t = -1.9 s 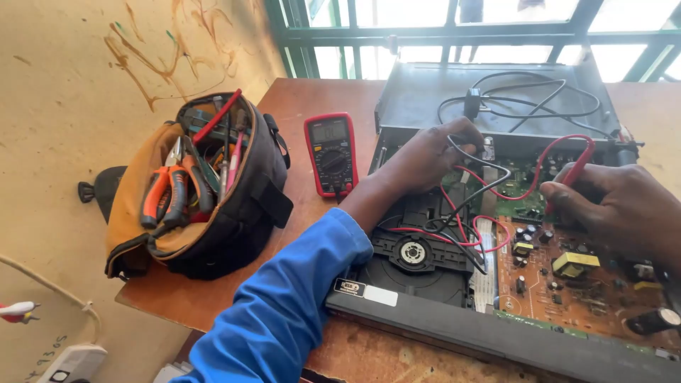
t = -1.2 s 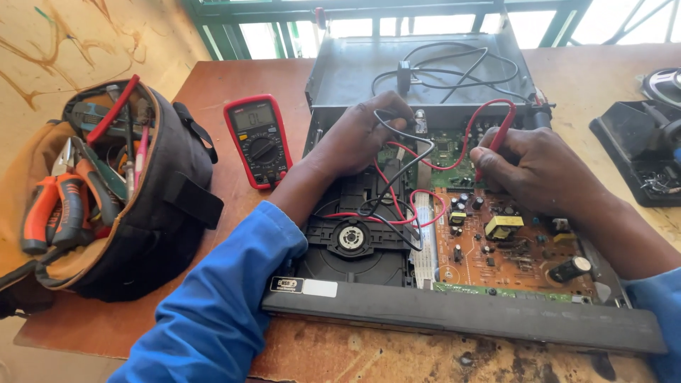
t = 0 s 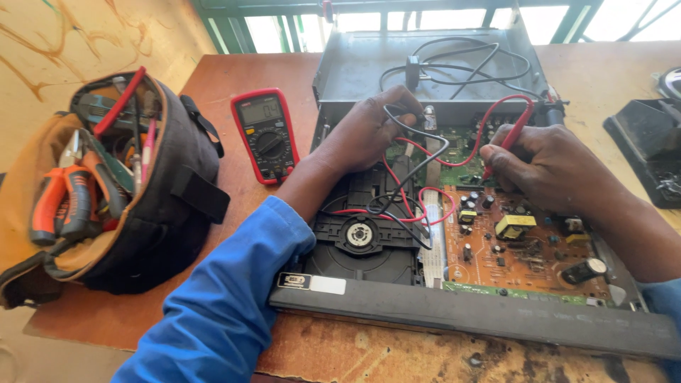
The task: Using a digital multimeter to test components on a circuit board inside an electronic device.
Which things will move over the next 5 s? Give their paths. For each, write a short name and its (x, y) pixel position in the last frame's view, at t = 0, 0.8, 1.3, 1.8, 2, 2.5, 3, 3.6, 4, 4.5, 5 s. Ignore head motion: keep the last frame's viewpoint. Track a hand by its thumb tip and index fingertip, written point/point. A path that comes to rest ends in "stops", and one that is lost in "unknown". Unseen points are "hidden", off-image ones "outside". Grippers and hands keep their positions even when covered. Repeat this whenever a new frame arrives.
right hand: (485, 151)/(494, 179) (485, 152)/(491, 178) (481, 159)/(476, 169) (479, 158)/(476, 176) (482, 158)/(475, 178) (480, 157)/(483, 188) (480, 159)/(482, 187) (481, 156)/(477, 179) (478, 155)/(477, 179) (479, 154)/(483, 186) (480, 154)/(472, 172)

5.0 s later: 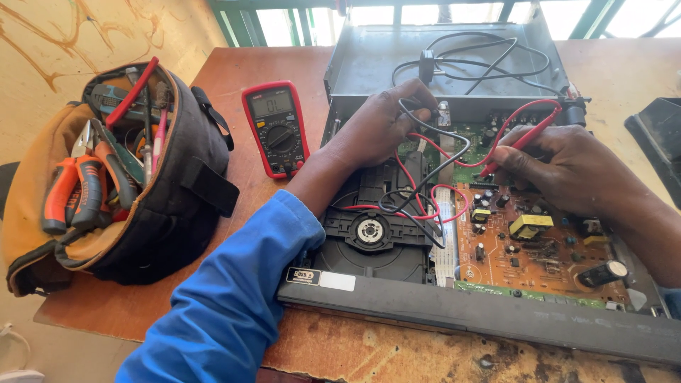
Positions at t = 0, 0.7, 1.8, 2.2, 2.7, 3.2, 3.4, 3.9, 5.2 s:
right hand: (496, 151)/(487, 170) (496, 153)/(499, 185) (496, 150)/(499, 182) (497, 151)/(502, 185) (498, 156)/(500, 182) (500, 157)/(500, 180) (498, 157)/(500, 181) (498, 158)/(497, 182) (499, 156)/(505, 190)

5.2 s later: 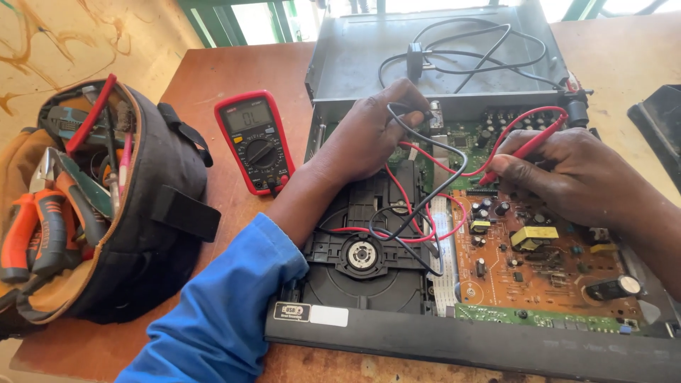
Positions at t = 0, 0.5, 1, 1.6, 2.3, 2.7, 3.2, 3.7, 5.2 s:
right hand: (496, 161)/(503, 196) (495, 159)/(503, 193) (497, 153)/(500, 187) (496, 156)/(497, 186) (495, 161)/(499, 191) (494, 160)/(501, 192) (495, 153)/(499, 184) stops

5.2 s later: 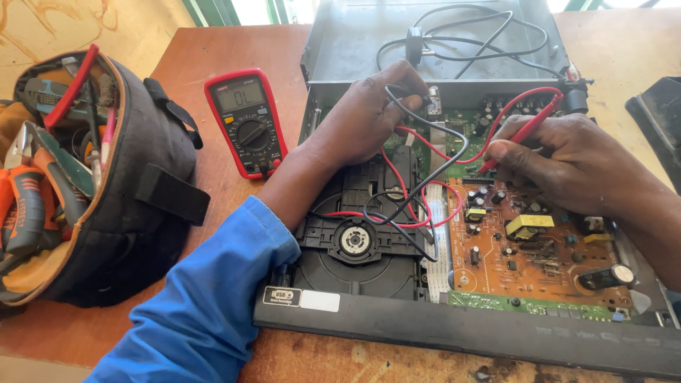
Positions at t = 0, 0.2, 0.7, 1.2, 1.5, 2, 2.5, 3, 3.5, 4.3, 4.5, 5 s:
right hand: (494, 147)/(494, 173) (495, 138)/(492, 171) (495, 138)/(500, 168) (492, 142)/(497, 173) (496, 133)/(505, 168) (495, 137)/(502, 166) (495, 139)/(500, 164) (495, 140)/(497, 168) (488, 150)/(497, 166) (492, 144)/(496, 158) (492, 143)/(496, 159) (494, 139)/(501, 166)

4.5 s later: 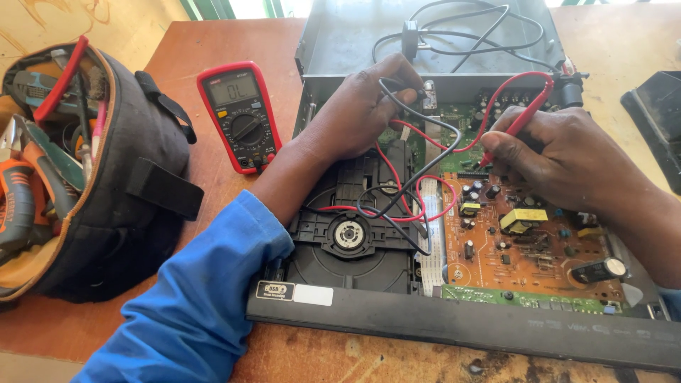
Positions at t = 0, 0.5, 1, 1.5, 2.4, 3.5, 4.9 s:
right hand: (488, 137)/(491, 153) (490, 133)/(496, 161) (489, 139)/(493, 161) (492, 133)/(497, 157) (497, 124)/(502, 157) (491, 136)/(497, 155) (493, 130)/(504, 166)

